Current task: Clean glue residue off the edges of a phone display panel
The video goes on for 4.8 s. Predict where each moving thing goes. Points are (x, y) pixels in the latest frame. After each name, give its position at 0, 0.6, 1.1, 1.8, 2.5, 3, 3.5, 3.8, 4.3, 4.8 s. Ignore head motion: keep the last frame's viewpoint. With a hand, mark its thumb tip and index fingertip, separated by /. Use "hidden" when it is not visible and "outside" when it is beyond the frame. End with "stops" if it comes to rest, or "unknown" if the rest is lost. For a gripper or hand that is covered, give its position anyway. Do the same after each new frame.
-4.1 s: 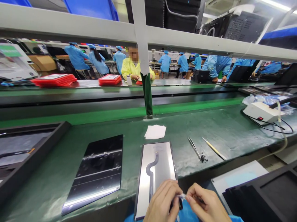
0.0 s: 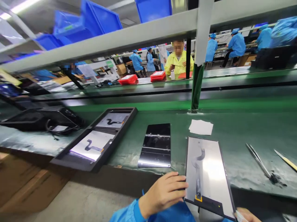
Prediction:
silver-backed display panel with flex cable: (207, 171) (211, 167) (209, 147) (208, 144) stops
small white cleaning wipe: hidden hidden hidden (210, 176) (206, 174) (215, 176) stops
left hand: (183, 200)/(187, 194) (191, 202)/(193, 193) (192, 175)/(196, 174) (197, 175)/(205, 167) (197, 176)/(203, 174) (208, 182)/(214, 177) (206, 180)/(214, 176) (209, 183)/(214, 177) (210, 184)/(214, 177) (209, 185)/(215, 178)

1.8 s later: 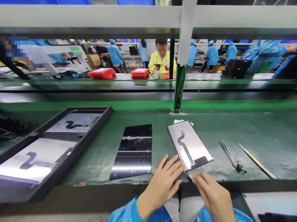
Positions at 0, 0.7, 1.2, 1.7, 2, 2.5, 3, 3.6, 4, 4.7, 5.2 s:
small white cleaning wipe: (191, 177) (187, 175) (195, 175) stops
left hand: (178, 178)/(186, 168) (178, 179)/(184, 176) (189, 183)/(194, 177) (187, 181)/(194, 176) (190, 183)/(194, 176) stops
right hand: (197, 180)/(191, 178) (193, 182)/(188, 176) (203, 183)/(197, 177) stops

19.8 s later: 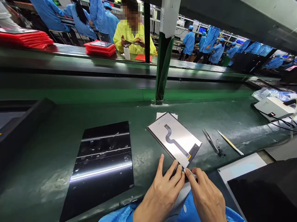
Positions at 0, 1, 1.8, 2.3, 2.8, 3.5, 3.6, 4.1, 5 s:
silver-backed display panel with flex cable: (174, 139) (174, 138) (174, 139) (175, 139) (169, 149) (163, 154) stops
small white cleaning wipe: (185, 170) (185, 170) (186, 172) (197, 136) (189, 156) (186, 154) (185, 152) (182, 150) (183, 150)
left hand: (182, 183)/(185, 173) (181, 182)/(186, 173) (180, 181)/(186, 173) (179, 182)/(186, 173) (163, 178)/(161, 160) (181, 170)/(183, 154) (180, 166)/(182, 150) (182, 168)/(180, 148) (184, 168)/(181, 147)
right hand: (196, 182)/(187, 171) (197, 181)/(187, 171) (196, 181)/(187, 173) (199, 134)/(196, 136) (192, 153)/(188, 156) (191, 152)/(187, 156) (189, 150)/(184, 154) (189, 149)/(182, 151) (189, 149)/(182, 151)

